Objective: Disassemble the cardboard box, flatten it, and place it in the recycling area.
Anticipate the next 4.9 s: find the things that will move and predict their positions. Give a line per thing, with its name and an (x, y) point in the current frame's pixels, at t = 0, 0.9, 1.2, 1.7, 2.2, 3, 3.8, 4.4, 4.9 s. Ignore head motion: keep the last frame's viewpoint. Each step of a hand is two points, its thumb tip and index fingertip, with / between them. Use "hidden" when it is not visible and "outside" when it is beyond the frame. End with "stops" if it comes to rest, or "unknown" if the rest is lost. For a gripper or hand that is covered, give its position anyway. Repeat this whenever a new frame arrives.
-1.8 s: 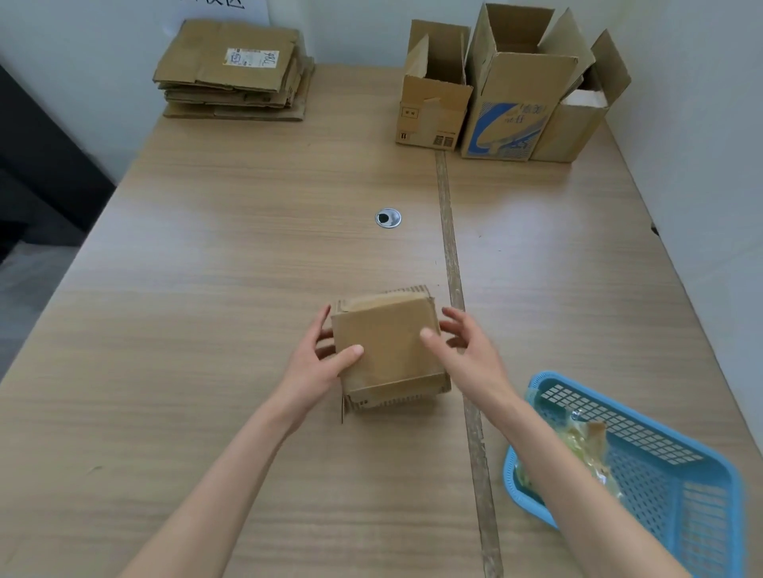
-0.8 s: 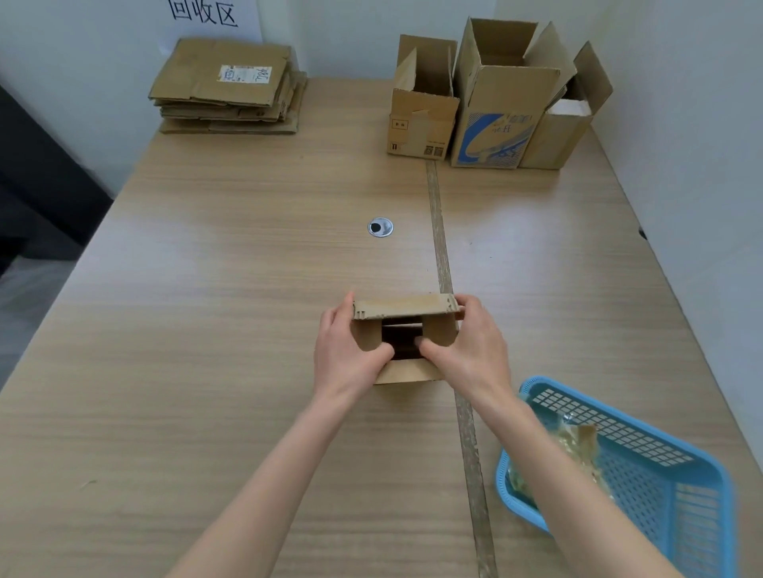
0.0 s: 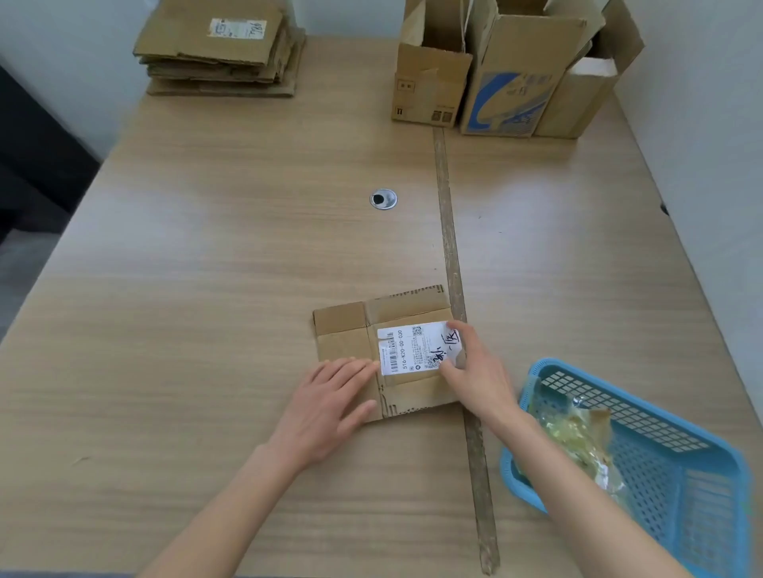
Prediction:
small cardboard box with white shipping label: (387, 353) (385, 358) (386, 358) (385, 359) (337, 309) hidden hidden outside outside
left hand: (372, 401)/(375, 364) (385, 358)/(367, 317) (384, 360)/(369, 317) (361, 385)/(316, 352) (298, 344)/(245, 291) unknown
right hand: (450, 363)/(447, 325) (395, 350)/(394, 309) (394, 350)/(393, 309) (421, 373)/(434, 328) (379, 336)/(400, 281) unknown

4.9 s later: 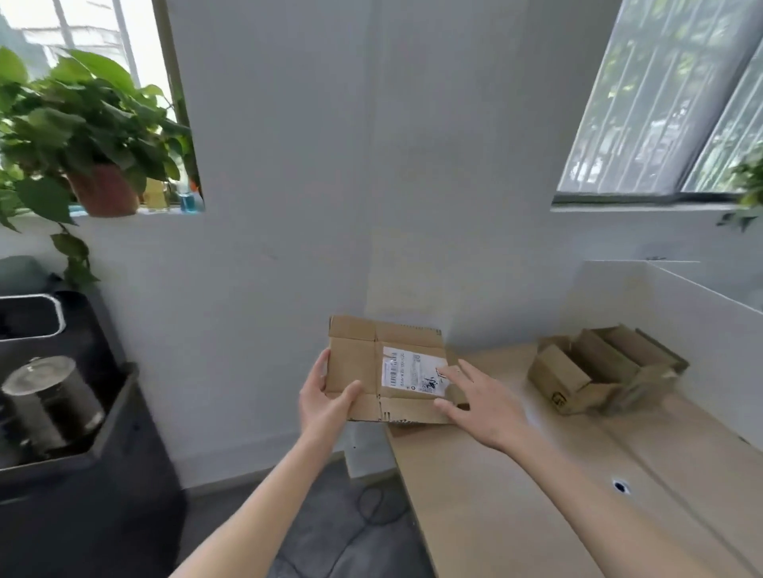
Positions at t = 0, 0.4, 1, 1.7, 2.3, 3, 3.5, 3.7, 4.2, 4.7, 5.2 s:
small cardboard box with white shipping label: (387, 371) (431, 356) (421, 379) (423, 371) (431, 374) stops
left hand: (361, 384)/(328, 347) (418, 357)/(394, 333) (417, 385)/(394, 368) (423, 376)/(410, 356) (477, 372)/(464, 335) outside outside outside outside (711, 427)/(669, 392) (621, 436)/(594, 413)
right hand: (437, 398)/(440, 365) (457, 368)/(461, 352) (437, 379)/(442, 368) (441, 369)/(446, 355) (497, 370)/(505, 341) outside outside outside outside (754, 431)/(735, 398) (630, 421)/(626, 394)

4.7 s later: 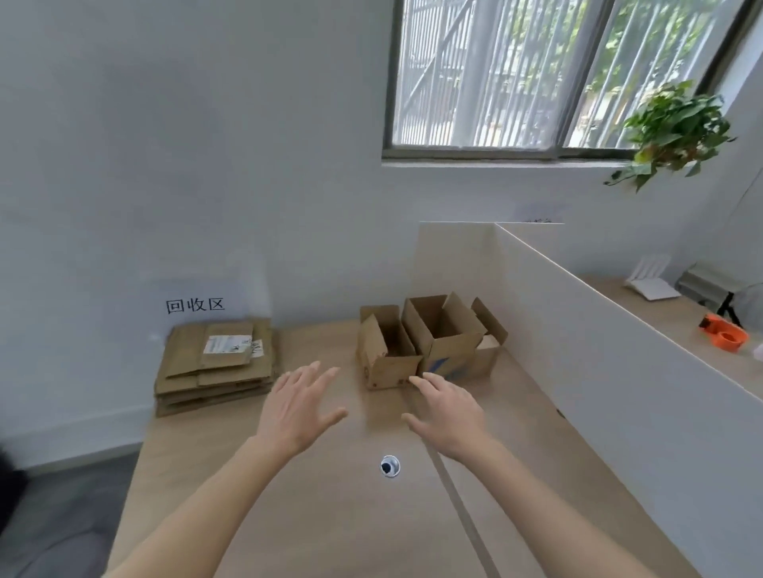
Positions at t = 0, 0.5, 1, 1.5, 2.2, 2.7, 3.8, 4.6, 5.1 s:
brown cardboard box with SF logo: (387, 350) (387, 350) (386, 348) (397, 382) (396, 390) (387, 386) (435, 491) (434, 554) outside
left hand: (350, 407)/(334, 366) (368, 413)/(354, 388) (370, 414)/(359, 391) (385, 418)/(374, 395) (406, 436)/(408, 395) (401, 434)/(399, 400) (424, 539)/(395, 475) outside/(388, 510) outside/(382, 561)
right hand: (401, 409)/(411, 371) (394, 396)/(402, 366) (398, 372)/(394, 354) (430, 404)/(424, 399) (408, 430)/(443, 387) (408, 420)/(432, 378) (478, 500)/(477, 463) (479, 530)/(476, 526) outside

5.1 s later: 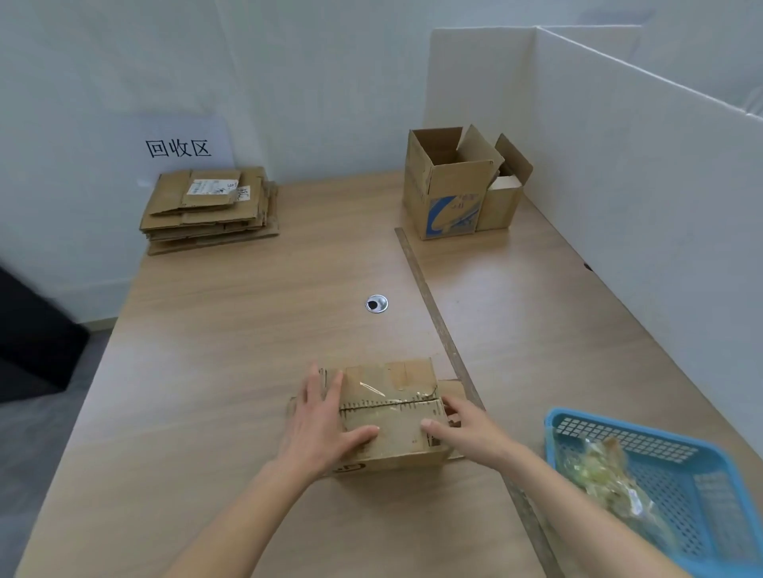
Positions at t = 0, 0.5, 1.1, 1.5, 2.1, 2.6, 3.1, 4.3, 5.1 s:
brown cardboard box with SF logo: (381, 415) (380, 418) (383, 413) (386, 414) (383, 426) (394, 425) (392, 426) (438, 419) (435, 418)
small strip of clear tape: hidden hidden hidden hidden (409, 386) (396, 301) (401, 399) (585, 449) (564, 474)
left hand: (378, 424)/(342, 364) (437, 436)/(401, 373) (438, 434)/(401, 373) (438, 437)/(396, 361) (389, 438)/(365, 380) (380, 432)/(338, 366) (384, 429)/(342, 364) (433, 425)/(384, 365) (427, 425)/(381, 362)
right hand: (420, 419)/(428, 397) (444, 406)/(432, 404) (464, 376)/(460, 381) (419, 355)/(409, 331) (410, 394)/(419, 390) (404, 318)/(406, 322) (402, 400)/(402, 396) (575, 463)/(579, 441) (554, 502)/(556, 465)

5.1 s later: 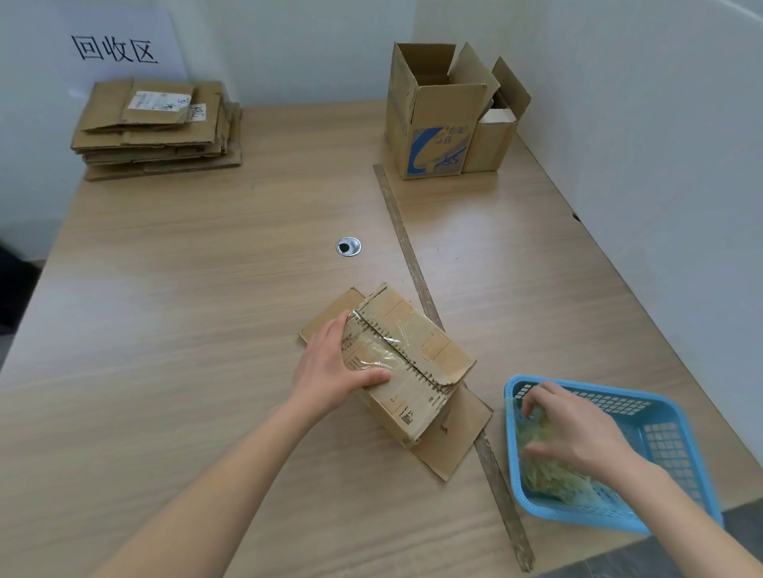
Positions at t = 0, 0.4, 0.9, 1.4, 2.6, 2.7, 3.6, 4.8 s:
brown cardboard box with SF logo: (401, 366) (399, 365) (400, 366) (373, 358) (351, 361) (351, 362) (355, 360) (362, 365)
long crumpled strip of yellowish clear tape: (386, 348) (386, 348) (386, 348) (386, 348) (386, 348) (386, 348) (386, 348) (415, 316)
left hand: (391, 372)/(346, 306) (392, 370)/(347, 307) (391, 370)/(348, 308) (387, 352)/(362, 307) (369, 397)/(331, 313) (371, 395)/(331, 313) (373, 384)/(336, 315) (381, 392)/(347, 318)
right hand: (516, 449)/(522, 414) (525, 463)/(527, 456) (526, 433)/(519, 406) (414, 368)/(417, 334) (388, 351)/(389, 329) (389, 352)/(393, 336) (397, 358)/(397, 332) (416, 306)/(416, 308)

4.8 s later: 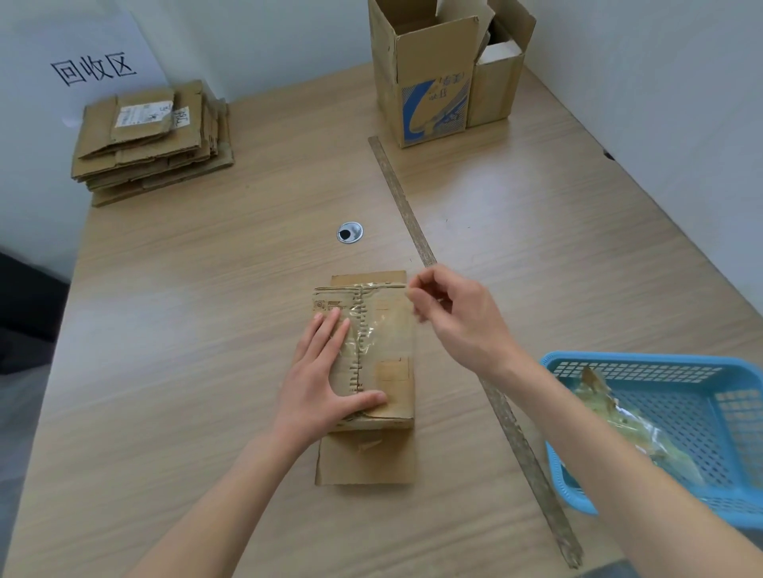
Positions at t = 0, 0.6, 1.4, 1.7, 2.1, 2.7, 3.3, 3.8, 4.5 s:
brown cardboard box with SF logo: (365, 364) (360, 370) (355, 379) (359, 380) (359, 388) (388, 385) (414, 385) (421, 387) (421, 385)
long crumpled strip of yellowish clear tape: (384, 319) (324, 314) (292, 350) (280, 354) (260, 354) (282, 354) (369, 310) (400, 327) (541, 303)
left hand: (387, 392)/(345, 314) (388, 401)/(337, 302) (358, 412)/(322, 347) (368, 441)/(324, 347) (370, 443)/(321, 361) (391, 417)/(324, 351) (409, 420)/(359, 345) (401, 426)/(364, 349) (460, 435)/(416, 326)
right hand: (412, 294)/(411, 297) (357, 335)/(362, 332) (366, 331)/(360, 323) (354, 379)/(346, 345) (343, 319)/(357, 323) (364, 335)/(359, 319) (401, 286)/(408, 295) (467, 327)/(460, 308) (556, 297)/(553, 296)

